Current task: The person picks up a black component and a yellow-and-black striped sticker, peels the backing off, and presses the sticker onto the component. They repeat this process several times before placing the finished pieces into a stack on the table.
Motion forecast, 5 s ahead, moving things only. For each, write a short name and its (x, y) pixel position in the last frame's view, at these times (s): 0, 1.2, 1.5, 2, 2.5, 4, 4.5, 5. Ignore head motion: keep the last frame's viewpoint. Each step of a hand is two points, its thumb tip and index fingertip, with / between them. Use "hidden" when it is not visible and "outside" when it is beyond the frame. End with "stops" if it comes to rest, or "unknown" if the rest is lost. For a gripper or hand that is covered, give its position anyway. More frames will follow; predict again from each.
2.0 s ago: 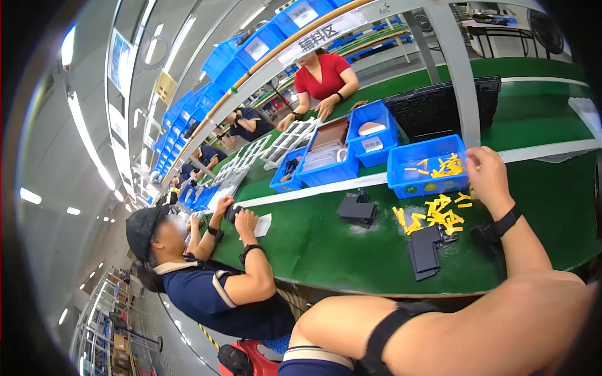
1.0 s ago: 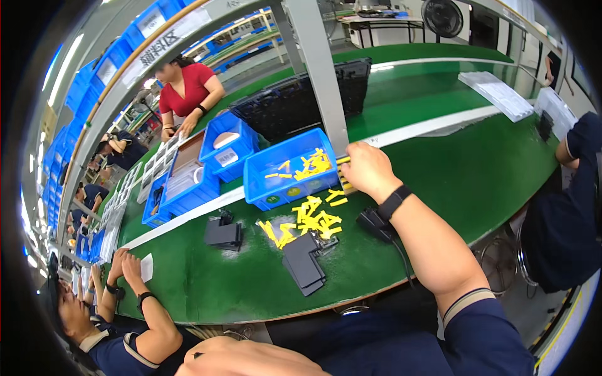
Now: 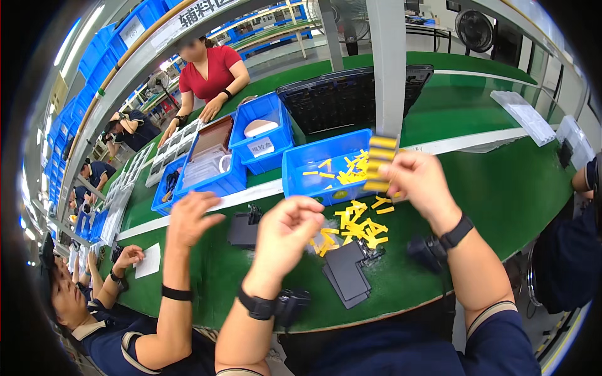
yellow-and-black striped sticker sheet: (381, 164) (368, 215) (363, 220) (369, 228) (355, 225) (361, 217) (377, 188) (360, 180)
black L-shaped component: (346, 268) (350, 264) (352, 260) (351, 257) (349, 255) (341, 243) (330, 240) (340, 252)
left hand: (322, 218)/(319, 205) (357, 274)/(346, 231) (346, 243)/(343, 231) (344, 242)/(339, 227) (338, 241)/(334, 225) (331, 232)/(332, 213) (315, 222)/(320, 214) (320, 227)/(329, 225)
right hand: (382, 169)/(388, 177) (351, 223)/(351, 213) (352, 226)/(350, 215) (354, 230)/(350, 219) (352, 230)/(352, 218) (358, 221)/(358, 215) (364, 201)/(359, 189) (361, 212)/(355, 201)

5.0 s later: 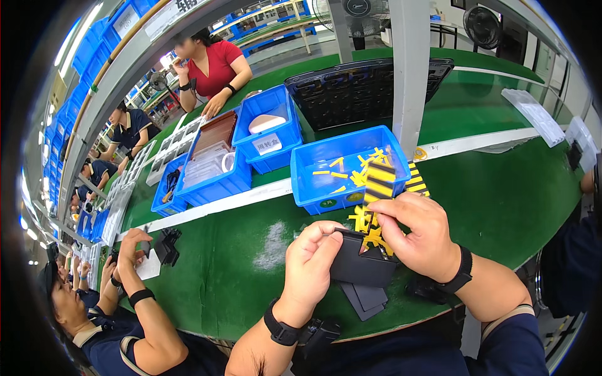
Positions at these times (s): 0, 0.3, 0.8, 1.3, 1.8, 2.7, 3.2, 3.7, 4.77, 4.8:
yellow-and-black striped sticker sheet: (380, 182) (377, 185) (376, 192) (357, 206) (387, 193) (379, 226) (375, 229) (364, 245) (385, 227) (387, 226)
black L-shaped component: (358, 263) (359, 262) (352, 259) (260, 238) stops
black L-shaped component: (369, 296) (369, 296) (369, 296) (369, 296) (369, 296) (369, 263) (370, 266) (364, 262) (363, 254) (363, 254)
left hand: (335, 234)/(344, 232) (335, 231)/(344, 230) (324, 227)/(332, 226) (324, 229)/(319, 207) (327, 241)/(322, 224) (354, 246)/(353, 233) (358, 247)/(355, 233) (352, 244)/(348, 226) (348, 239)/(351, 218) (348, 238)/(351, 218)
right hand: (381, 218)/(374, 207) (375, 220)/(372, 210) (375, 218)/(370, 213) (368, 232)/(356, 198) (381, 210)/(384, 176) (373, 229)/(370, 222) (372, 234)/(370, 222) (378, 233)/(376, 229) (383, 222)/(383, 218) (384, 221)/(384, 217)

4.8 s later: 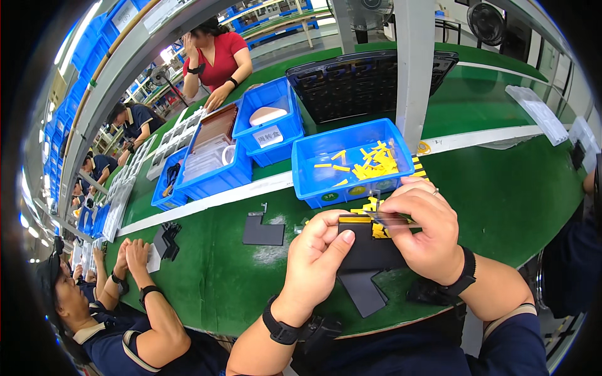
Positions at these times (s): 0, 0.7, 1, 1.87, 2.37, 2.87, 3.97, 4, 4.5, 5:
yellow-and-black striped sticker sheet: (389, 221) (379, 231) (385, 186) (382, 189) (378, 195) (379, 213) (381, 222) (381, 222) (376, 228) (364, 233)
black L-shaped component: (365, 249) (356, 247) (355, 251) (364, 252) (263, 232) stops
black L-shaped component: (363, 291) (363, 291) (363, 291) (363, 291) (363, 291) (363, 291) (369, 263) (369, 263) (371, 265) (367, 258)
left hand: (350, 233)/(353, 212) (347, 230)/(345, 214) (337, 226)/(340, 217) (343, 228)/(346, 219) (248, 206)/(237, 194) (351, 236)/(351, 216) (359, 245)/(357, 233) (360, 245)/(357, 233) (363, 246)/(359, 232) (355, 240)/(352, 223)
right hand: (387, 215)/(387, 212) (379, 227)/(384, 220) (391, 204)/(383, 171) (378, 213)/(372, 206) (380, 216)/(376, 168) (372, 219)/(369, 199) (377, 224)/(374, 218) (378, 225)/(373, 219) (375, 229)/(375, 221) (384, 229)/(383, 226)

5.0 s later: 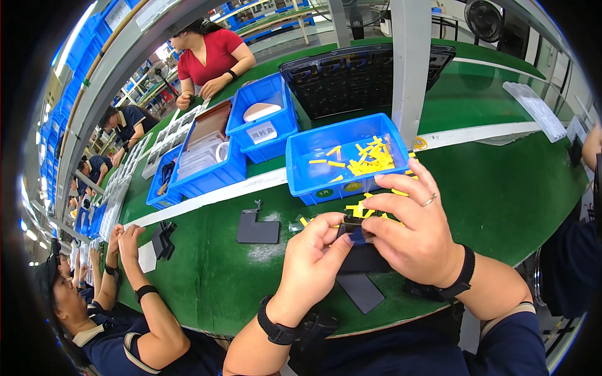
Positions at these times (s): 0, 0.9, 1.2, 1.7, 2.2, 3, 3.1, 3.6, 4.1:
yellow-and-black striped sticker sheet: (359, 230) (375, 207) (369, 215) (386, 206) (390, 182) (375, 198) (376, 199) (367, 219) (376, 209)
black L-shaped component: (362, 256) (358, 246) (359, 246) (350, 241) (358, 249) (279, 225) (257, 229) stops
black L-shaped component: (360, 291) (360, 291) (360, 291) (360, 291) (360, 291) (360, 291) (360, 291) (360, 291) (374, 288)
left hand: (350, 238)/(347, 220) (344, 233)/(345, 209) (345, 233)/(345, 211) (339, 228)/(336, 210) (346, 235)/(346, 216) (262, 207)/(264, 193) (240, 206)/(236, 197) (340, 230)/(338, 217) (372, 304)/(361, 253)
right hand: (380, 226)/(379, 222) (381, 216)/(382, 212) (376, 220)/(378, 216) (381, 215)/(383, 196) (377, 204)/(372, 189) (378, 212)/(363, 184) (377, 214)/(361, 176) (366, 222)/(361, 208) (371, 216)/(372, 208)

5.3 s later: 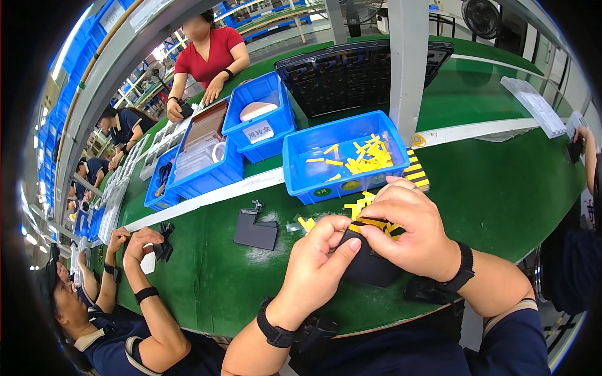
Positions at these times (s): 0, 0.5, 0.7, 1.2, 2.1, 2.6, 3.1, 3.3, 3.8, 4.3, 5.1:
yellow-and-black striped sticker sheet: (370, 225) (354, 226) (382, 206) (354, 233) (366, 211) (374, 211) (382, 179) (381, 179) (377, 186) (373, 187) (360, 216)
black L-shaped component: (368, 263) (362, 257) (365, 256) (360, 252) (360, 246) (361, 246) (357, 248) (359, 248) (358, 247) (348, 241) (252, 230)
left hand: (356, 242)/(352, 228) (347, 235)/(342, 218) (349, 237)/(347, 221) (353, 240)/(347, 209) (345, 231)/(346, 211) (351, 234)/(346, 212) (340, 230)/(341, 213) (343, 232)/(344, 215) (342, 230)/(344, 213) (324, 223)/(325, 207) (328, 230)/(327, 217)
right hand: (368, 225)/(367, 217) (375, 226)/(375, 222) (380, 216)/(382, 214) (367, 238)/(367, 235) (376, 212)/(379, 208) (373, 216)/(377, 210) (382, 198)/(375, 180) (376, 204)/(369, 188) (373, 201)/(363, 196) (380, 200)/(365, 191) (368, 218)/(364, 212)

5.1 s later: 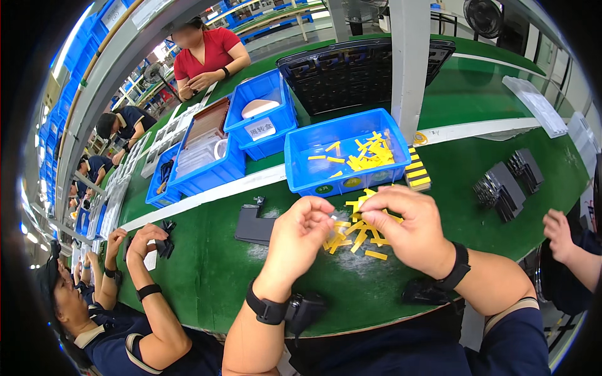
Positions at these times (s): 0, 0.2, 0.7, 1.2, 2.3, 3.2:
yellow-and-black striped sticker sheet: (361, 212) (365, 208) (332, 219) (338, 217) hidden hidden
stack of black components: (499, 191) (499, 191) (499, 191) (485, 184) (396, 261) (361, 276)
left hand: (330, 227)/(329, 215) (325, 227)/(324, 212) (324, 222)/(322, 207) (333, 225)/(334, 210) (387, 291)/(375, 198) (354, 246)/(325, 176)
right hand: (369, 215)/(366, 209) (365, 214)/(364, 207) (461, 199)/(471, 162) (493, 212)/(512, 168) (404, 287)/(385, 266) (363, 206)/(359, 199)

